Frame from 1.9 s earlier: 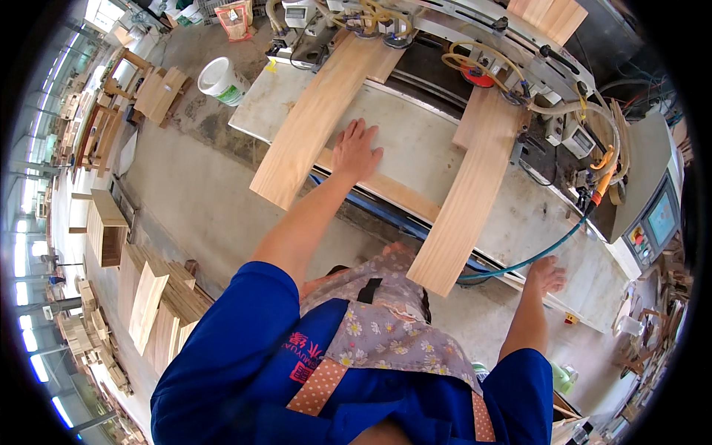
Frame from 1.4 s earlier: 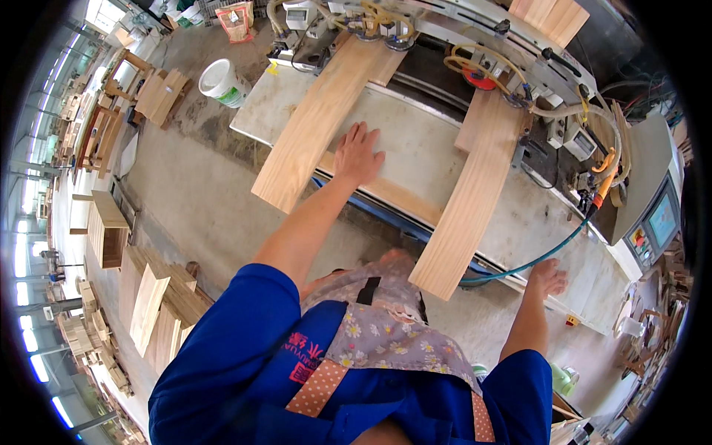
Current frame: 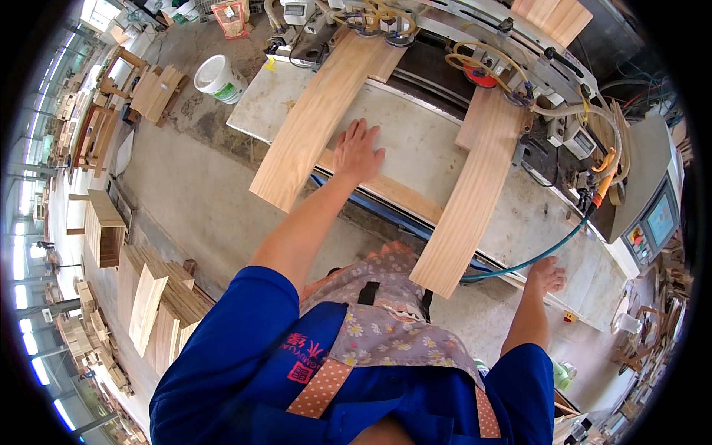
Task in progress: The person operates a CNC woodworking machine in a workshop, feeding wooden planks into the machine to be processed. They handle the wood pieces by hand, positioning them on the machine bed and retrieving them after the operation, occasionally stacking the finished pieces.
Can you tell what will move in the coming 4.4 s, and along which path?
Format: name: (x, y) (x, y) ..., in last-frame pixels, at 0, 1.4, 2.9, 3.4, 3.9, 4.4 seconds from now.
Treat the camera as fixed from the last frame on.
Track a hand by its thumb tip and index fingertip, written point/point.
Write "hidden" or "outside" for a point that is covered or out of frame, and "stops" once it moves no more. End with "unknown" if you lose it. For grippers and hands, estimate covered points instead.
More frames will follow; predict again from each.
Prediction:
left hand: (379, 150)/(376, 127) (378, 151)/(374, 128) (372, 150)/(369, 127) (352, 145)/(352, 125) (350, 137)/(349, 118) (347, 136)/(347, 118)
right hand: (555, 258)/(564, 270) (553, 258)/(563, 271) (553, 257)/(561, 271) (541, 252)/(555, 265) stops

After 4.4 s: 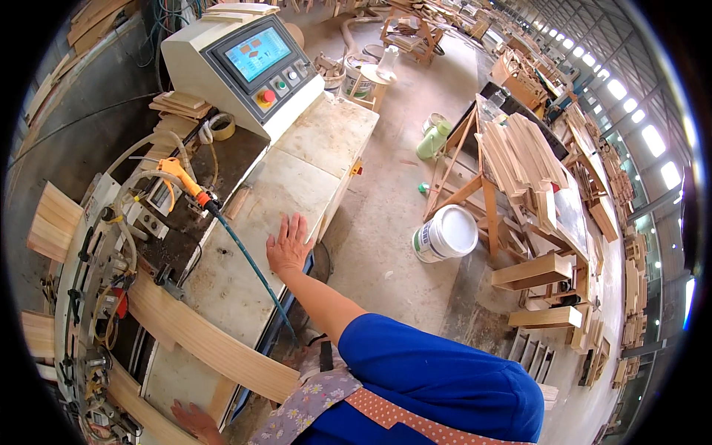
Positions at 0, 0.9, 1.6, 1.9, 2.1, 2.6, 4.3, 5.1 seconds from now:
right hand: (271, 238)/(286, 216) (271, 237)/(286, 217) (273, 238)/(288, 217) (272, 237)/(287, 217) (273, 237)/(288, 217) (273, 237)/(288, 216) (281, 227)/(296, 207) (283, 228)/(295, 208)

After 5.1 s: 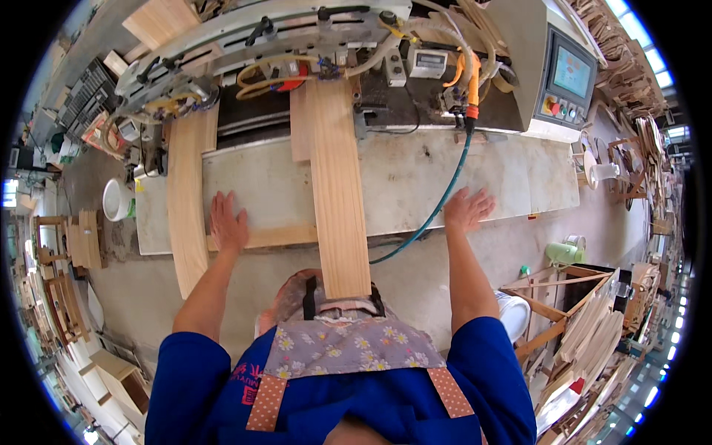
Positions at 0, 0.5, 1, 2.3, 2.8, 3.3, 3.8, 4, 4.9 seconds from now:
orange air blow gun: (473, 82) (473, 82) (482, 20) (442, 268) (418, 267) (540, 99) (505, 40) (477, 73) (467, 72)
left hand: (240, 213)/(230, 193) (242, 214)/(230, 194) (244, 212)/(232, 192) (258, 210)/(243, 191) (207, 201)/(186, 182) (208, 200)/(187, 182) (206, 203)/(186, 185) (206, 205)/(185, 186) (124, 191)/(134, 187)
right hand: (465, 189)/(486, 189) (480, 159)/(493, 157) (480, 30)/(479, 40) (424, 268)/(425, 272) (420, 264)/(422, 278) (539, 107)/(540, 120) (502, 49)/(512, 61) (496, 62)/(502, 74) outside

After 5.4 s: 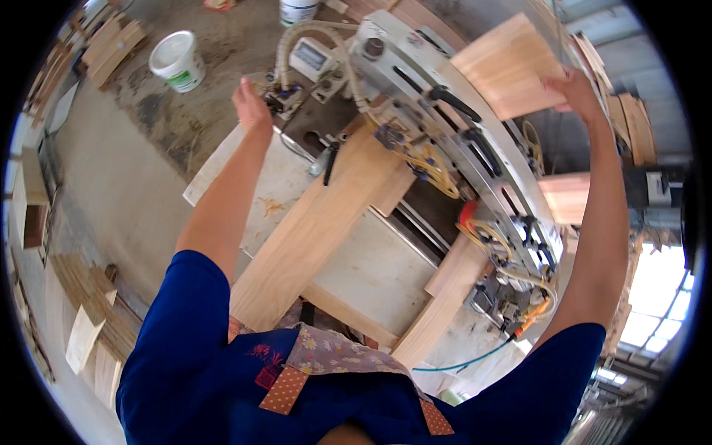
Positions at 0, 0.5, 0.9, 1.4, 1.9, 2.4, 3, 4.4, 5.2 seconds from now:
long pale wooden plank: (311, 226) (311, 226) (311, 226) (311, 226) (311, 226) (311, 226) (283, 254) (427, 382) (462, 367)
wide dovetailed wooden board: (506, 65) (562, 106) (349, 143) (299, 145) (420, 134) (449, 329) (436, 349) (465, 382) (491, 373)
narrow wooden strip: (532, 105) (590, 165) (532, 141) (472, 92) (527, 200) stops
left hand: (244, 78)/(243, 83) (408, 44)/outside (333, 126)/(340, 109) (277, 152)/(279, 131) (382, 213)/(379, 181) (357, 258)/(361, 212) (279, 289)/(281, 242) (412, 379)/(407, 372) (408, 395)/(404, 387)

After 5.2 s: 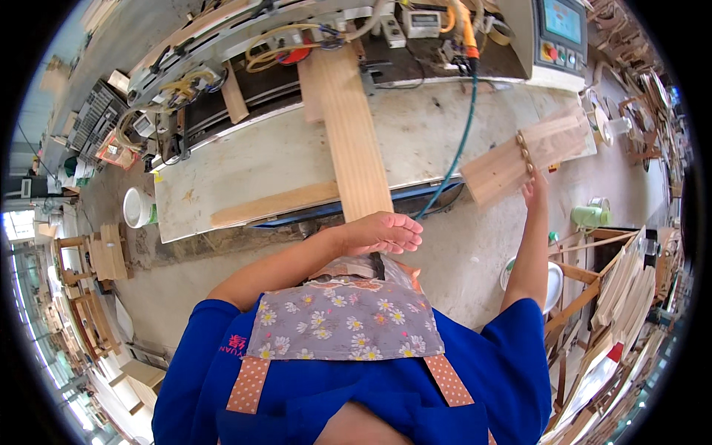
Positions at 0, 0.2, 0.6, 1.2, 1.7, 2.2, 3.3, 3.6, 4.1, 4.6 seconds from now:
wide dovetailed wooden board: outside outside outside outside outside outside (423, 107) (410, 127) (340, 109) (211, 135)
long pale wooden plank: (354, 145) (354, 145) (354, 145) (354, 145) (354, 145) (354, 145) (354, 145) (354, 145) (354, 145) (381, 150)
left hand: (411, 234)/(419, 231) (353, 212)/(368, 200) (260, 137)/(279, 135) outside outside outside outside outside (305, 67)/(318, 69) (169, 125)/(178, 115)
right hand: (535, 168)/(536, 168) (533, 175)/(538, 174) (391, 175)/(398, 168) (439, 108)/(471, 112) (458, 79)/(472, 81) (463, 68)/(472, 75) (417, 115)/(421, 104) (397, 143)/(406, 127) (342, 142)/(344, 123) (388, 156)/(398, 163)

